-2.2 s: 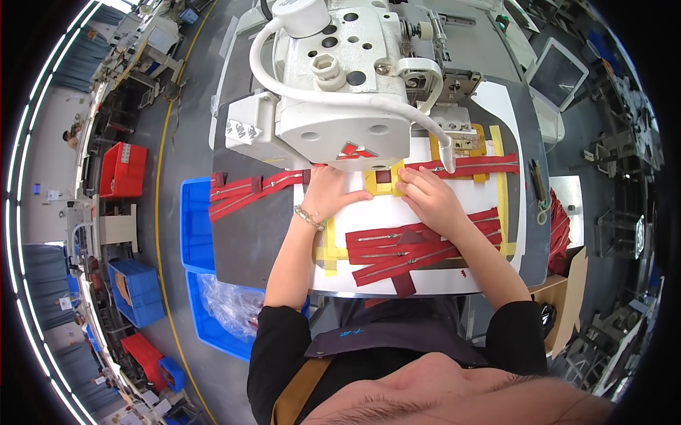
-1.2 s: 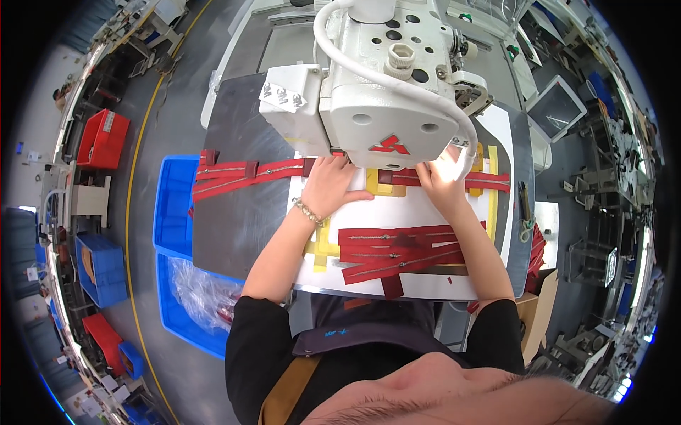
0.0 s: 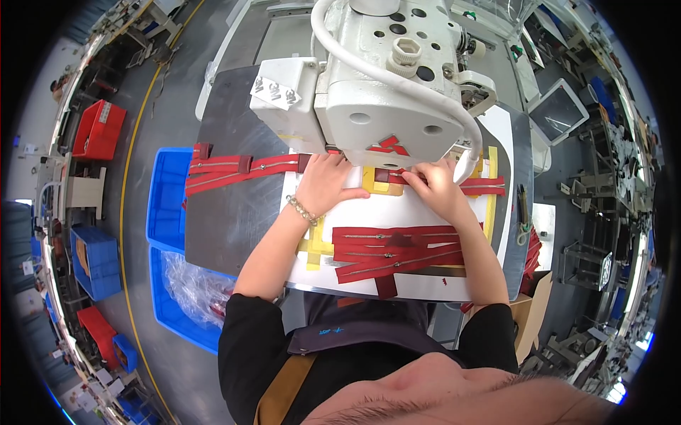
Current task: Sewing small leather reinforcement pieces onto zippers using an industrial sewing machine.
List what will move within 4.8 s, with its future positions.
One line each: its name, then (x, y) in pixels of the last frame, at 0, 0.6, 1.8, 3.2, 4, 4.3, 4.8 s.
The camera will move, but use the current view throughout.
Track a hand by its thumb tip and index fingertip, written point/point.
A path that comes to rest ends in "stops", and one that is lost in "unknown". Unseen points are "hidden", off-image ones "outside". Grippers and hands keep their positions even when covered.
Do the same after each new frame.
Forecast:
red zipper with leather tab: (455, 185) (450, 184) (454, 189) (414, 220) (353, 262) (339, 272) (331, 253)
red zipper with leather tab: (242, 173) (242, 173) (242, 173) (242, 173) (230, 190) (219, 186) (219, 186)
left hand: (371, 197)/(354, 160) (370, 196)/(352, 161) (373, 199)/(362, 160) (376, 195)/(384, 172) (339, 198)/(324, 203) (334, 223)/(335, 220) (343, 223)/(342, 215)
right hand: (406, 176)/(420, 177) (409, 171)/(422, 180) (393, 177)/(398, 180) (408, 230)/(399, 214) (381, 346)/(341, 284) (371, 355)/(323, 291) (345, 316)/(316, 272)

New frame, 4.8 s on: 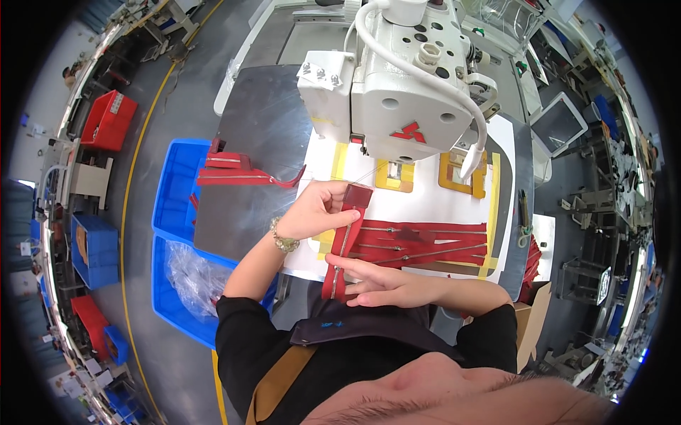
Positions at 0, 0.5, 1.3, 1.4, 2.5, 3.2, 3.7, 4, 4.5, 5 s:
red zipper with leather tab: (344, 242) (345, 240) (328, 226) (328, 226) (313, 220) stops
small dark red leather piece: (393, 277) (393, 277) (393, 277) (393, 277) (392, 275) (392, 276) (393, 273) (405, 296) (404, 282) (402, 246)
left hand: (357, 214)/(356, 207) (358, 215)/(363, 194) (335, 180)/(324, 170) (334, 177)/(321, 167) (381, 253)/(391, 236) (376, 244)/(386, 233) (381, 292)/(391, 286) (384, 296)/(392, 293) (388, 287)/(401, 280) (396, 250)/(396, 247)
right hand: (357, 300)/(329, 259) (357, 305)/(325, 278) (390, 262)/(375, 227) (397, 255)/(383, 219) (402, 296)/(395, 283) (399, 297)/(392, 290) (400, 299)/(395, 294) (399, 299)/(401, 293) (408, 268)/(411, 273) (406, 243)/(406, 241)

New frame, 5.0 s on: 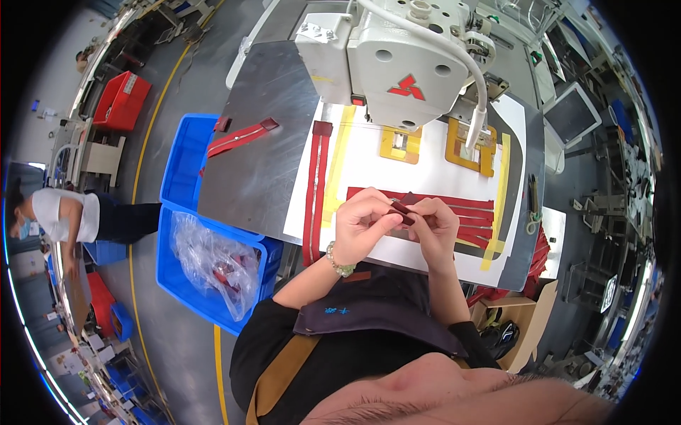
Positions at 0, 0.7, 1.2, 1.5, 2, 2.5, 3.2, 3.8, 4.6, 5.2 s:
small dark red leather piece: (402, 212) (404, 210) (395, 198) (398, 197) (399, 196) (400, 197) (402, 196) stops
left hand: (397, 220)/(398, 217) (397, 216)/(391, 216) (393, 202)/(384, 205) (393, 201)/(386, 204) (398, 201)/(386, 203) (398, 204)/(390, 206) (400, 199)/(382, 209) (400, 203)/(380, 211) (399, 206)/(396, 208) (400, 199)/(391, 204)
right hand: (409, 214)/(408, 212) (411, 211)/(410, 207) (398, 207)/(399, 199) (400, 205)/(401, 198) (406, 202)/(404, 200) (407, 203)/(405, 200) (408, 200)/(406, 200) (407, 204)/(408, 207) (408, 203)/(412, 209) (406, 208)/(412, 213)

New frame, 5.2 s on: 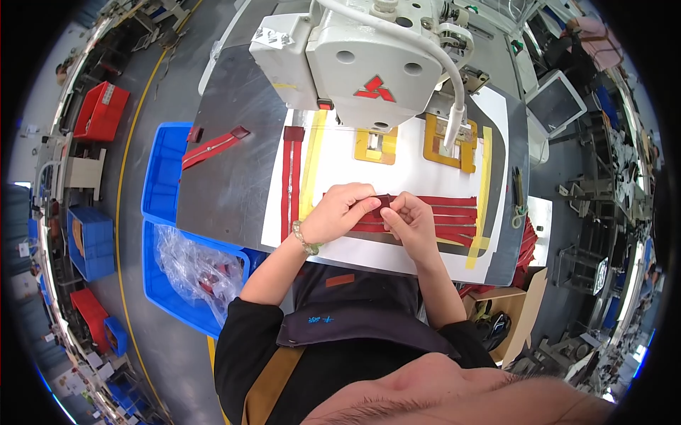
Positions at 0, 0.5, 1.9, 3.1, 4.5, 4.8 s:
red zipper with leather tab: (289, 191) (289, 191) (289, 191) (288, 189) (256, 184) (256, 184)
small dark red leather piece: (383, 201) (379, 199) (377, 145) stops
plain red zipper: (426, 200) (426, 200) (426, 200) (426, 200) (426, 200) (396, 193)
left hand: (377, 202)/(368, 207) (376, 197)/(363, 202) (372, 164)/(373, 137) (302, 193)/(314, 150) (369, 239)/(373, 223) (371, 242)/(369, 234)
right hand: (383, 210)/(390, 215) (382, 206)/(387, 214) (377, 143)/(386, 153) (396, 168)/(385, 155) (399, 169)/(386, 152) (398, 232)/(393, 216)

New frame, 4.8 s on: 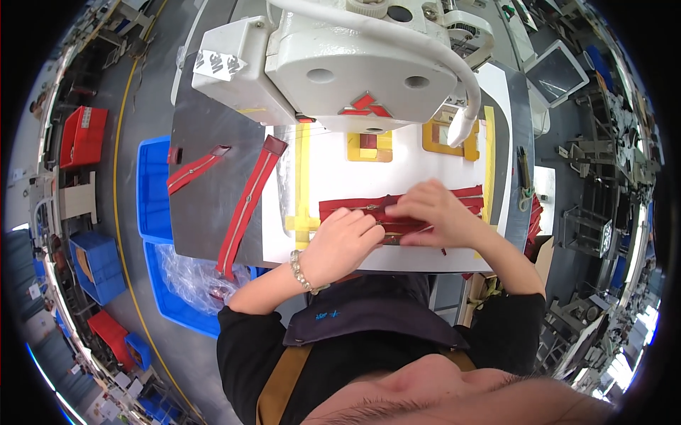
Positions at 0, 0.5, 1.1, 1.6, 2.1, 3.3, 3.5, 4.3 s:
plain red zipper: (399, 201) (421, 164) (425, 148) (424, 141) (422, 141) hidden hidden (490, 158)
left hand: (377, 245)/(373, 239) (368, 192)/(376, 177) (404, 212)/(405, 166) (405, 206)/(399, 158) (396, 210)/(400, 172) (379, 212)/(383, 184) stops
right hand: (403, 232)/(396, 216) (460, 163)/(462, 176) (466, 148)/(470, 161) (464, 139)/(471, 140) (453, 130)/(459, 125) (425, 166)/(414, 150) (425, 168)/(413, 153) (424, 171)/(407, 151)

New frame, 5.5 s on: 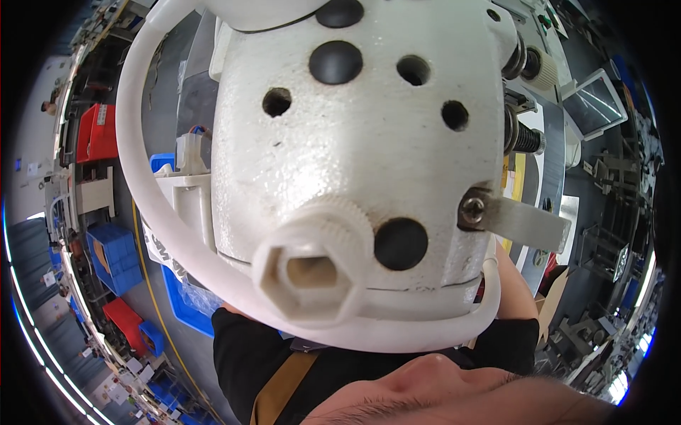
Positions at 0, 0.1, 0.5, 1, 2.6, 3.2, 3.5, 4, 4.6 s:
left hand: (378, 268)/(381, 249) (381, 265)/(384, 246) (382, 257)/(387, 237) (378, 250)/(384, 220) (381, 274)/(384, 247) (382, 270)/(391, 236) (383, 273)/(391, 237) (384, 266)/(390, 232) (388, 259)/(396, 227)
right hand: (432, 220)/(422, 203) (435, 218)/(427, 200) (432, 221)/(423, 202) (429, 224)/(420, 206) (400, 235)/(387, 209) (431, 227)/(421, 208) (434, 225)/(430, 215) (434, 222)/(428, 212) (432, 225)/(420, 205)

